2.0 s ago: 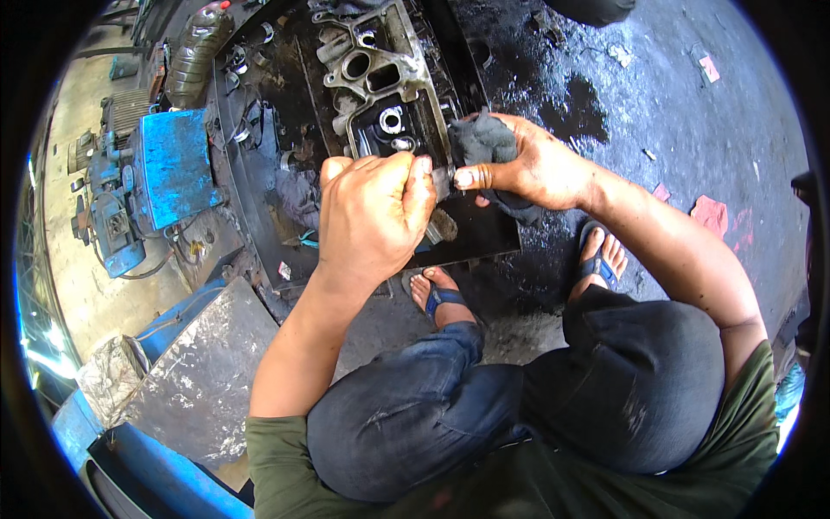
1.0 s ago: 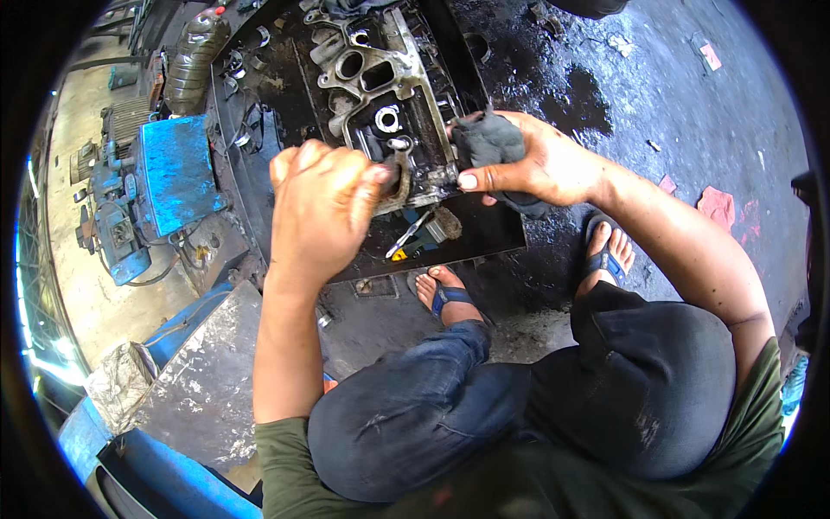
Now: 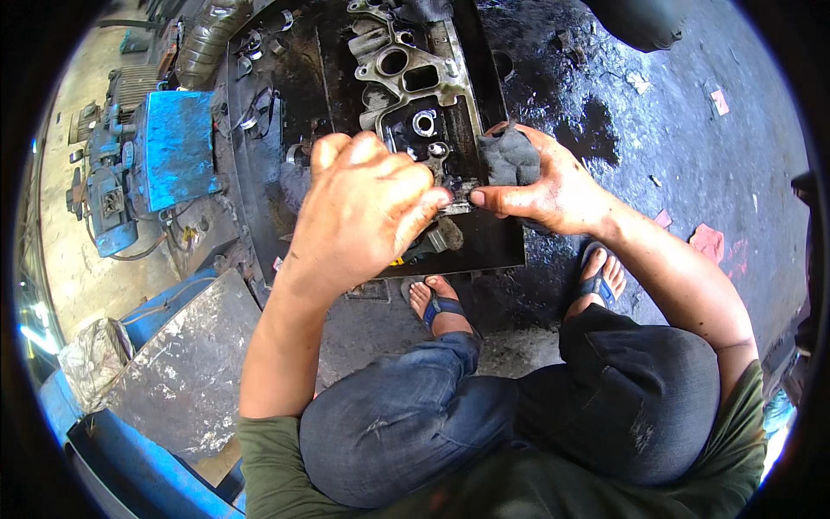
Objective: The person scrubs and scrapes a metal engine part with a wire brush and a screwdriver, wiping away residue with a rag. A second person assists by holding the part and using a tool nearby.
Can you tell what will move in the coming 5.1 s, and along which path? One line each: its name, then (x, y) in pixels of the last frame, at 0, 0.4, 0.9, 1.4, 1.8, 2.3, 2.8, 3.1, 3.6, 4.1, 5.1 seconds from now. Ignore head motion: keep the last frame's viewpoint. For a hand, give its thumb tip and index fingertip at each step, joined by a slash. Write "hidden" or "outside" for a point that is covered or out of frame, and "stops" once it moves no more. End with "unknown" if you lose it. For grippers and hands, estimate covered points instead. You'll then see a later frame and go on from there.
dark grey crumpled rag: (510, 160) (508, 160) (502, 160) (504, 161) (506, 161) (505, 163) (503, 165) (506, 163) (521, 165) (529, 165) (515, 180)
small curved metal scraper: (450, 199) (457, 193) (443, 190) (451, 183) (420, 178) (438, 191) (434, 197) (414, 167) (435, 182) (312, 131) hidden
worn brush with metal band and dark handle: (437, 237) (437, 237) (437, 237) (437, 237) (437, 237) (437, 237) (437, 237) (437, 237) (437, 237) (437, 237) (313, 187)
left hand: (440, 200)/(412, 198) (444, 200)/(416, 191) (431, 193)/(400, 200) (441, 191)/(410, 202) (419, 162)/(391, 180) (420, 225)/(410, 205) (434, 224)/(406, 219) (411, 188)/(396, 195) (418, 204)/(400, 196) (303, 141)/(313, 154) (293, 235)/(299, 194)
right hand: (473, 205)/(471, 163) (474, 205)/(469, 160) (470, 202)/(468, 159) (472, 206)/(472, 163) (472, 207)/(474, 164) (473, 207)/(473, 164) (474, 210)/(468, 168) (473, 208)/(471, 166) (479, 209)/(481, 166) (485, 205)/(491, 163) (486, 227)/(487, 178)

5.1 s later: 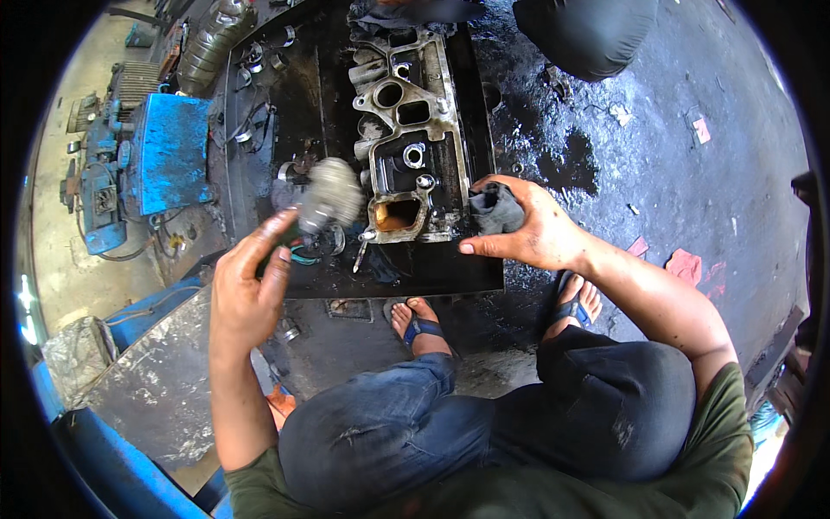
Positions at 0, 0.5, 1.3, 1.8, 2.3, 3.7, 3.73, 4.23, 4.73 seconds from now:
dark grey crumpled rag: (497, 210) (498, 210) (493, 211) (483, 220) (474, 217) (489, 209) (489, 213) (476, 214) (474, 213)
worn brush with metal band and dark handle: (315, 211) (514, 215) (446, 200) (503, 128) (518, 159) hidden hidden (447, 155) (434, 123)
left hand: (286, 252)/(294, 214) (383, 255)/(405, 226) (342, 280)/(356, 245) (400, 208)/(410, 171) (384, 236)/(405, 184) (386, 215)/(398, 197) (374, 206)/(383, 193) (371, 199)/(385, 192) (377, 190)/(390, 174)
right hand: (467, 253)/(471, 207) (477, 257)/(460, 226) (478, 250)/(462, 234) (457, 258)/(467, 225) (445, 256)/(452, 196) (457, 238)/(470, 199) (456, 238)/(468, 199) (446, 248)/(457, 207) (447, 246)/(459, 208)

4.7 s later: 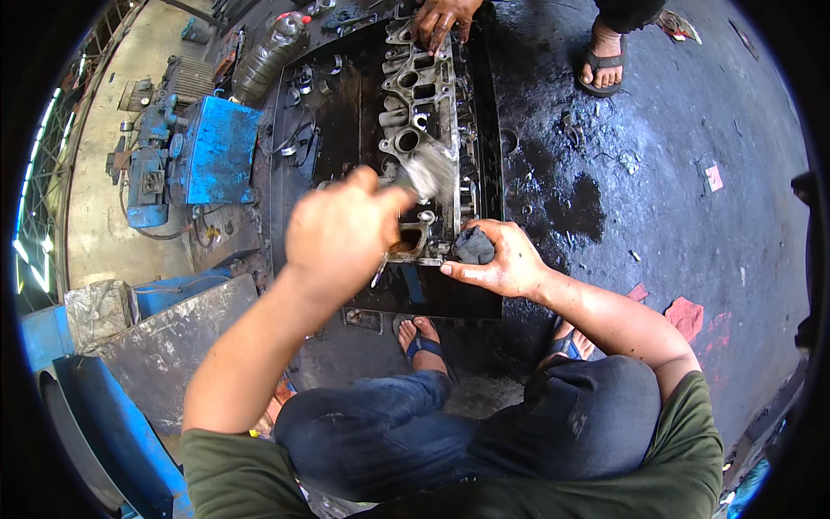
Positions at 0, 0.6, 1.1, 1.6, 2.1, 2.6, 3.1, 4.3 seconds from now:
dark grey crumpled rag: (473, 247) (478, 247) (478, 246) (483, 247) (474, 247) (460, 250) (455, 251) (450, 248)
worn brush with metal band and dark handle: (418, 178) (385, 202) (402, 152) (372, 153) (410, 110) (410, 104) (401, 94) (424, 99)
left hand: (388, 219)/(400, 207) (361, 235)/(371, 224) (365, 180)/(373, 166) (355, 174)/(355, 160) (388, 133)/(393, 124) (376, 132)/(382, 107) (372, 121)/(384, 110) (411, 97)/(379, 92)

